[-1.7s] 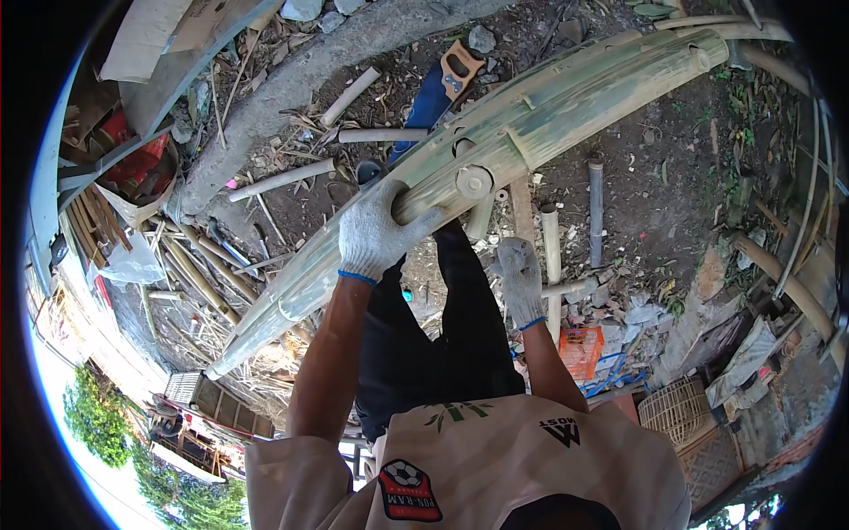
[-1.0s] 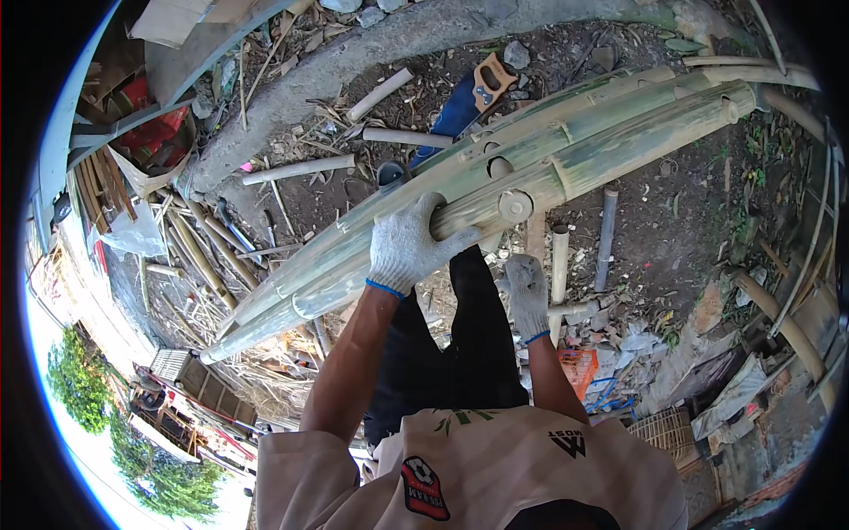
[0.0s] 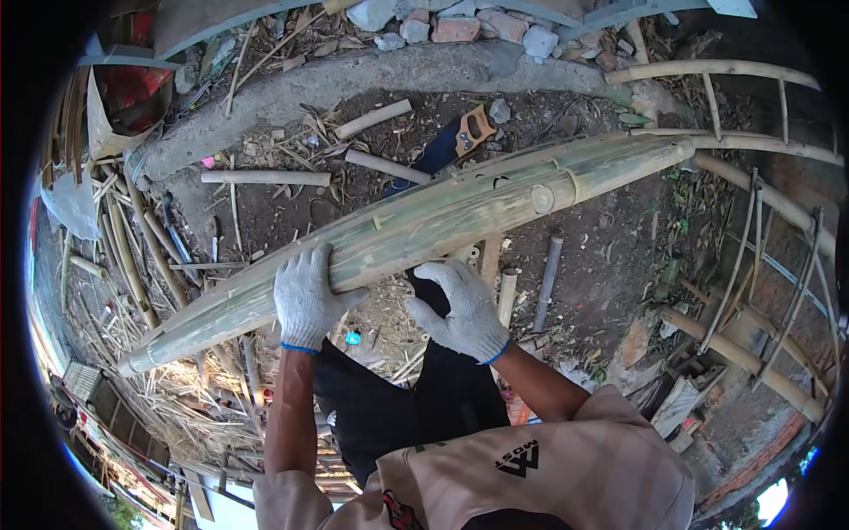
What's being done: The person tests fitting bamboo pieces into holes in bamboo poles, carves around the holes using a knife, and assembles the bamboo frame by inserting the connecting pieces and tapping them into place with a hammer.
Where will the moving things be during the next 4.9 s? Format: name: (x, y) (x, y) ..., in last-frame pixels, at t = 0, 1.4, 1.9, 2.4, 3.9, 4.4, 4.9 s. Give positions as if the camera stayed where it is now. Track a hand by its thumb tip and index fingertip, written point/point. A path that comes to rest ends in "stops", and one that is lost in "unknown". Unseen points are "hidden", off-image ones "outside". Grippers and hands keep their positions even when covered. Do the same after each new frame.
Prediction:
bamboo pole frame: (398, 232) hidden (173, 322) (300, 278) (439, 224) stops
machete with dark blade: (182, 249) hidden (162, 218) (615, 259) (488, 171) (509, 182) (479, 177)

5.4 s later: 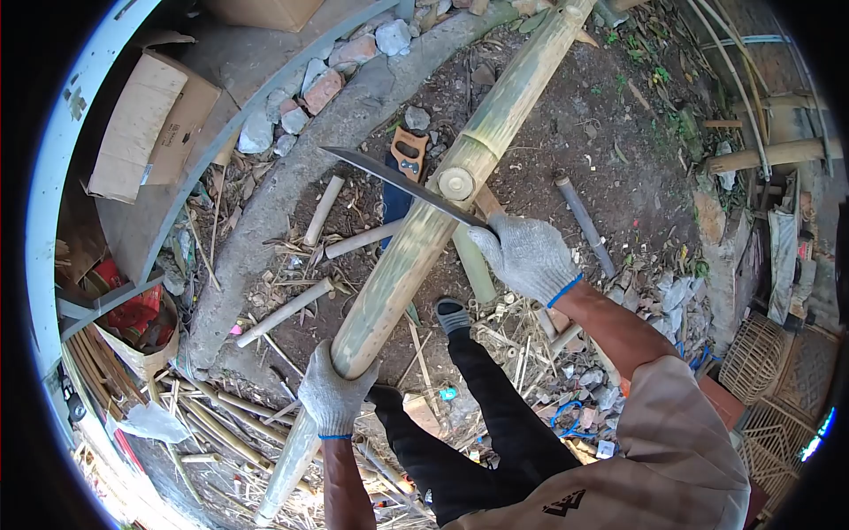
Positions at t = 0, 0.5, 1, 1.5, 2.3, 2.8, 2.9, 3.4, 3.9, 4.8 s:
bamboo pole frame: (401, 268) (402, 268) (402, 269) (402, 269) (403, 269) (402, 266) (399, 264) (397, 262) (398, 263) (414, 280)
machete with dark blade: (418, 189) (383, 221) (424, 188) (420, 188) (422, 185) (419, 196) (421, 195) (421, 201) (424, 202) (427, 206)
left hand: (373, 362)/(333, 342) (378, 363)/(338, 347) (377, 363)/(338, 348) (377, 366)/(336, 343) (379, 362)/(338, 345) (376, 364)/(337, 341) (373, 362)/(334, 340) (375, 360)/(334, 338) (377, 360)/(336, 340) (392, 367)/(350, 353)
right hand: (472, 239)/(496, 240) (464, 256)/(487, 244) (473, 236)/(498, 240) (470, 241)/(491, 243) (475, 236)/(495, 232) (483, 235)/(498, 227) (484, 233)/(504, 228) (482, 231)/(505, 221) (487, 229)/(505, 219) (486, 265)/(505, 266)

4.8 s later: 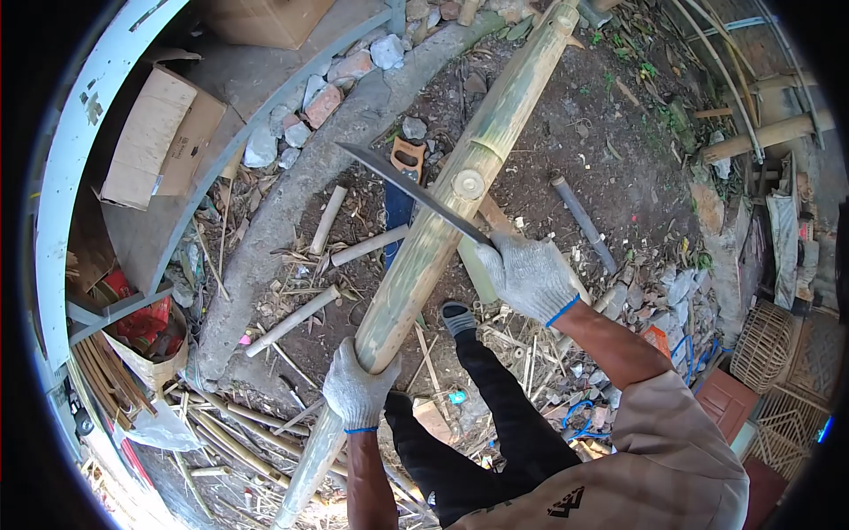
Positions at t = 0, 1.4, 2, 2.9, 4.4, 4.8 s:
bamboo pole frame: (417, 272) (411, 267) (410, 268) (380, 312) (371, 351) (380, 337)
machete with dark blade: (424, 197) (531, 243) hidden hidden (545, 297) (545, 297)
short thick green bamboo piece: (476, 269) (476, 269) (476, 269) (476, 269) (380, 187) (393, 207)
left hand: (398, 356)/(357, 344) (396, 356)/(353, 340) (395, 355)/(353, 337) (382, 351)/(334, 334) (360, 338)/(311, 320) (362, 338)/(315, 324)
right hand: (482, 248)/(500, 251) (539, 269)/(561, 260) (511, 234)/(510, 198) (500, 272)/(513, 257) (431, 248)/(392, 159) (422, 248)/(375, 180)

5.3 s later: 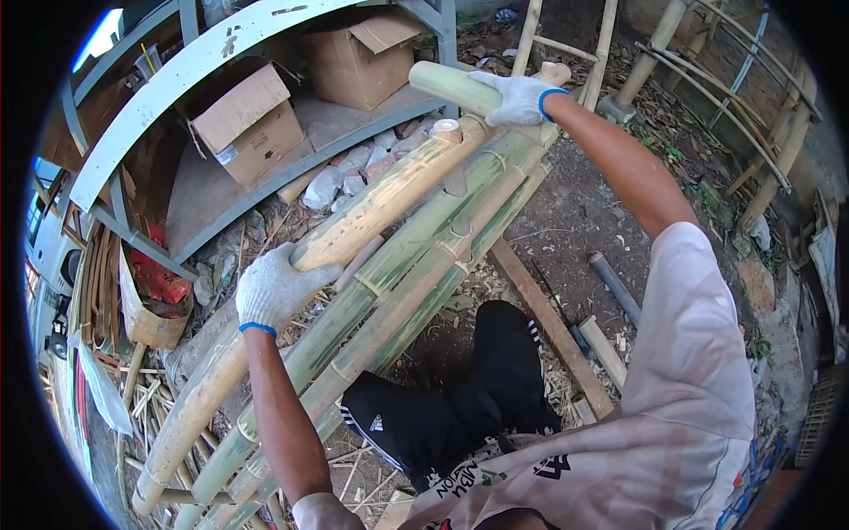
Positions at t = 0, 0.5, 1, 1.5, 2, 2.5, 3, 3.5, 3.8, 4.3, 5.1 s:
bamboo pole frame: (365, 291) (323, 331) (260, 410) (245, 444) (248, 444) (252, 434) (237, 425) (186, 445) (163, 462) (167, 476) (175, 481)
short thick green bamboo piece: (475, 95) (456, 80) (82, 288) (145, 475) (125, 464) (135, 476) (283, 321) (269, 508) (192, 488) (210, 475) hidden
left hand: (340, 271)/(301, 256) (340, 272)/(299, 258) (227, 305)/(228, 332) (216, 337)/(197, 308) (227, 330)/(198, 307) (242, 324)/(216, 304) (162, 416)/(168, 423) (165, 467)/(157, 457) (170, 484)/(163, 467) (177, 497)/(171, 478) (190, 509)/(179, 493)
right hand: (484, 103)/(472, 52) (477, 106)/(452, 56) (66, 338)/(60, 281) (152, 504)/(125, 467) (147, 497)/(124, 459) (146, 504)/(114, 448) (351, 382)/(309, 268) outside/(296, 489) (213, 517)/(213, 486) (240, 515)/(245, 489) unknown

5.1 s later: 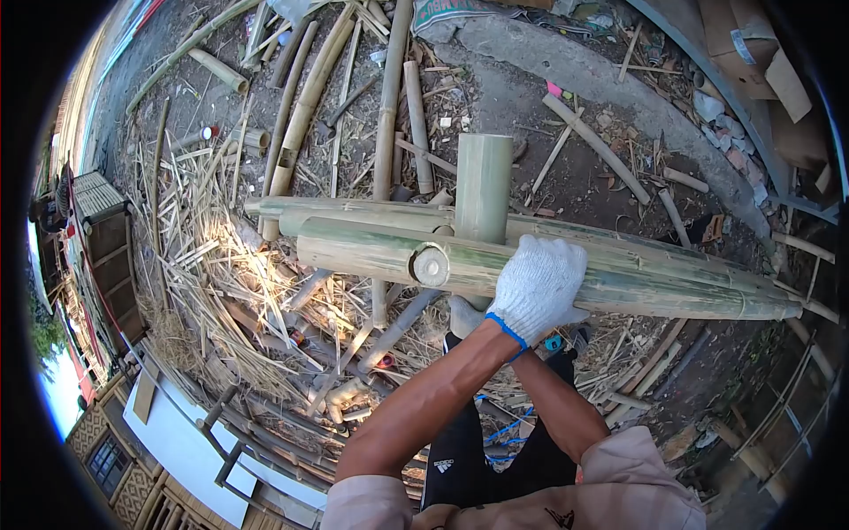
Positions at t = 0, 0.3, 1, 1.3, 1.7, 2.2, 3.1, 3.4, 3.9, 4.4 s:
bamboo pole frame: (604, 272) (597, 273) (600, 269) (601, 271) (605, 270) (624, 277) (588, 316) (593, 312) (599, 310) (593, 325)
short thick green bamboo piece: hidden hidden hidden hidden hidden (607, 401) (431, 269) (427, 280) (419, 283) (450, 280)
left hand: (578, 308)/(561, 267) (573, 309)/(560, 271) (575, 310)/(559, 265) (575, 311)/(558, 265) (573, 303)/(556, 258) (574, 290)/(556, 257) (468, 288)/(512, 249) (467, 291)/(515, 252) (478, 278)/(528, 234) (462, 306)/(510, 253)

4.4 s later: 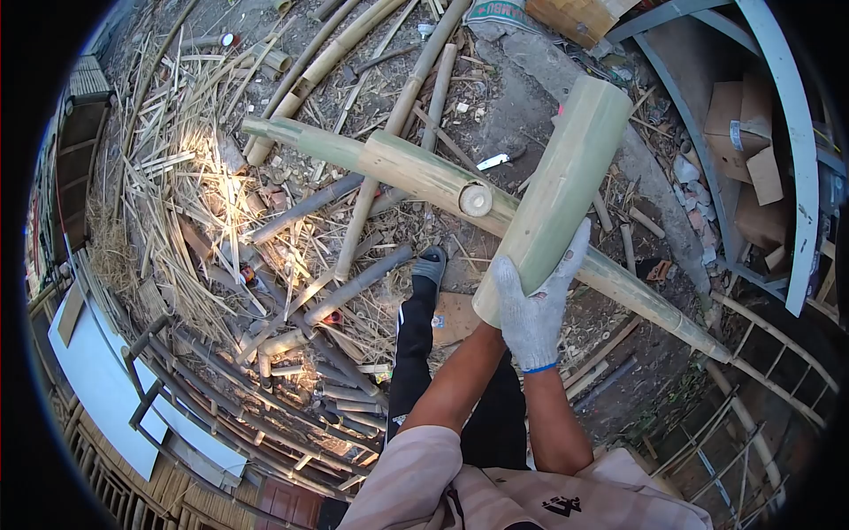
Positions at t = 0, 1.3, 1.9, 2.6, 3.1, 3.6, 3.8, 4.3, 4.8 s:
bamboo pole frame: (604, 274) (606, 278) (604, 283) (597, 260) (610, 259) (633, 262) (635, 259) (595, 262) (622, 258)
short thick green bamboo piece: (557, 199) (539, 223) (547, 218) (637, 348) (564, 368) (570, 358) (561, 379) stops
left hand: (510, 240)/(545, 213) (509, 238)/(551, 218) (498, 242)/(549, 210) (526, 243)/(542, 197) (558, 214)/(569, 183) (592, 216)/(604, 191) (595, 211)/(605, 187) (583, 221)/(593, 187) (584, 199)/(592, 164)
right hand: (487, 258)/(558, 213) (484, 262)/(553, 222) (479, 263)/(553, 222) (599, 366)/(635, 361) (533, 379)/(559, 370) (547, 356)/(564, 353) (603, 315)/(617, 317) (651, 280)/(645, 270) (572, 266)/(590, 256)

